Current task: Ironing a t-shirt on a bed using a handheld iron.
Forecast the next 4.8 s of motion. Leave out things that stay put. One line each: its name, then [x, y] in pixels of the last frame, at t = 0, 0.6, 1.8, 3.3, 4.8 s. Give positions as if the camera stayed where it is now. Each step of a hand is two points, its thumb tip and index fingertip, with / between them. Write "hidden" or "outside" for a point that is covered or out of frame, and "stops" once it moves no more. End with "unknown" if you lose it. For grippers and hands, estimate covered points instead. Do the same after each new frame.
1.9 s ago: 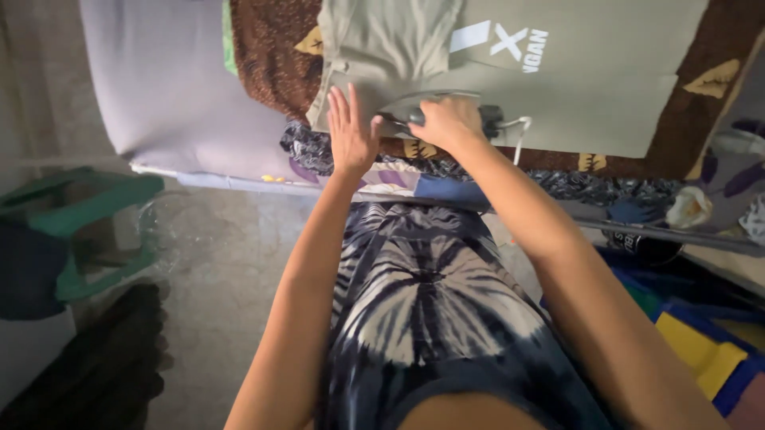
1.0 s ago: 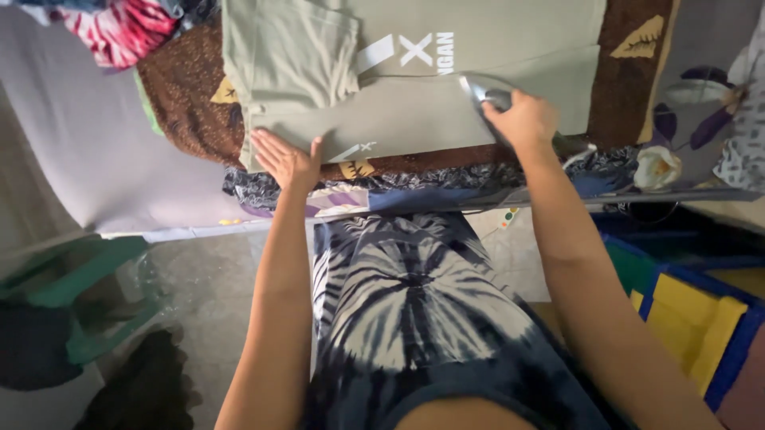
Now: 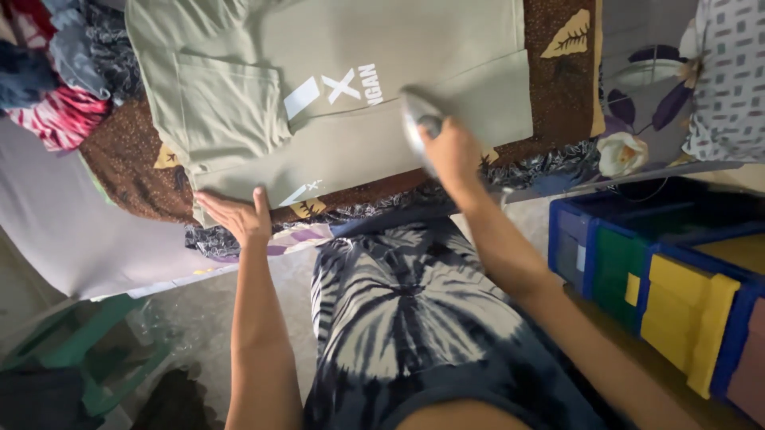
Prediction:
grey clothes iron: [426, 131] [517, 86] [359, 169] [601, 22] [574, 41]
left hand: [259, 185]/[200, 194] [259, 184]/[201, 193] [248, 201]/[195, 208] [256, 208]/[208, 227] [218, 158]/[231, 159]
right hand: [426, 128]/[441, 131] [514, 76]/[529, 85] [347, 198]/[355, 188] [614, 44]/[605, 32] [312, 172]/[322, 163]

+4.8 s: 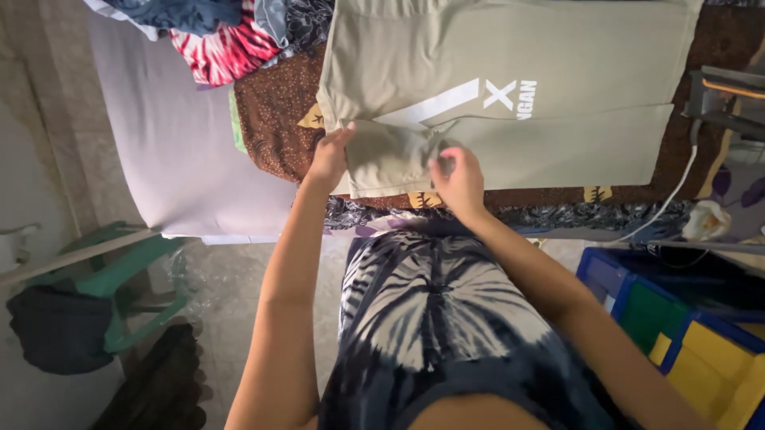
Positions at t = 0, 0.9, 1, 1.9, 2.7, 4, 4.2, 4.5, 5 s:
grey clothes iron: [727, 99] [727, 99] [727, 99] [727, 99] [727, 99] [730, 98] [716, 88] [529, 124] [411, 139]
left hand: [352, 124]/[357, 130] [356, 115]/[332, 95] [351, 112]/[333, 94] [348, 86]/[343, 73] [432, 148]/[428, 109] [378, 134]/[361, 115] [399, 132]/[370, 112] [401, 159]/[360, 138] [357, 152]/[352, 146]
right hand: [430, 160]/[441, 154] [433, 120]/[449, 108] [441, 117]/[456, 109] [444, 102]/[458, 89] [448, 114]/[442, 108] [706, 105]/[736, 105] [685, 90]/[710, 102] [515, 128]/[545, 140] [391, 138]/[406, 133]

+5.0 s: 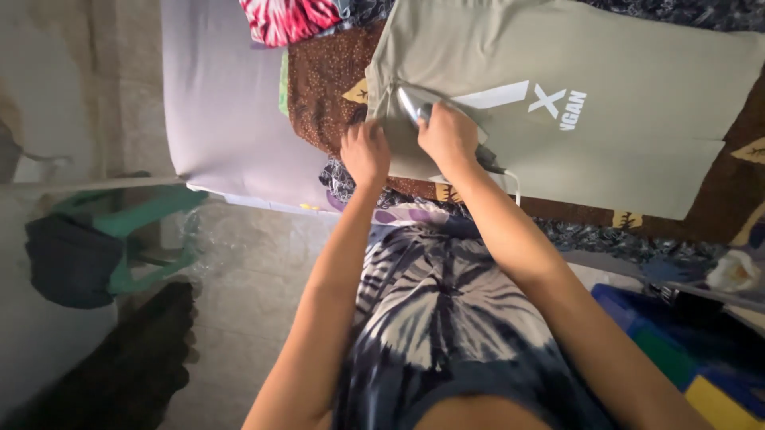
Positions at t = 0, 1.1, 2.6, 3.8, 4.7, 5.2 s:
grey clothes iron: [442, 124] [426, 109] [433, 143] [479, 194] outside outside
left hand: [383, 132]/[378, 125] [365, 106]/[361, 121] [367, 124]/[360, 125] [413, 179]/[380, 141] [437, 112]/[391, 81] outside
right hand: [421, 122]/[437, 119] [408, 110]/[426, 108] [415, 156]/[435, 152] [458, 199]/[479, 197] [747, 142]/outside outside

